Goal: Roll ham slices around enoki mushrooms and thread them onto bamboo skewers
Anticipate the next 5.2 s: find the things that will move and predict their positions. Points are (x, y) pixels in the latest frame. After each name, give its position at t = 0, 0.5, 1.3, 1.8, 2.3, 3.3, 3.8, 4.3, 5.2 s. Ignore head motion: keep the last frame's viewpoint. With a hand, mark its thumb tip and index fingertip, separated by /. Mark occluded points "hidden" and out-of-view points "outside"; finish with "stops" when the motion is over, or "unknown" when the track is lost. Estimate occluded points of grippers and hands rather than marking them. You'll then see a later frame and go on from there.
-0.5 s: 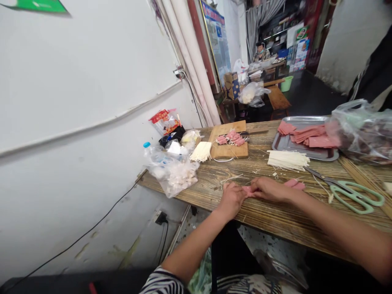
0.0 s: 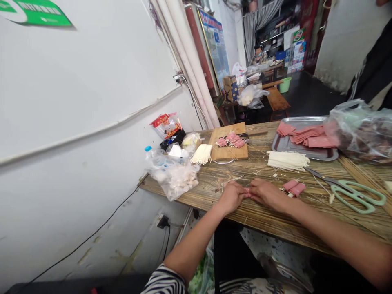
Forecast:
ham slice rolled around enoki: (247, 192) (249, 192) (248, 189) (248, 188) (248, 189) (247, 187) stops
bamboo skewer with two ham rolls: (295, 187) (295, 187) (295, 187) (295, 187) (295, 187) (295, 187) (295, 187) (294, 187) (270, 204)
left hand: (252, 193)/(252, 196) (251, 197)/(252, 193) (251, 194)/(251, 190) (251, 191)/(252, 193) (250, 192)/(253, 190) (250, 189)/(250, 189) (250, 189)/(255, 184) stops

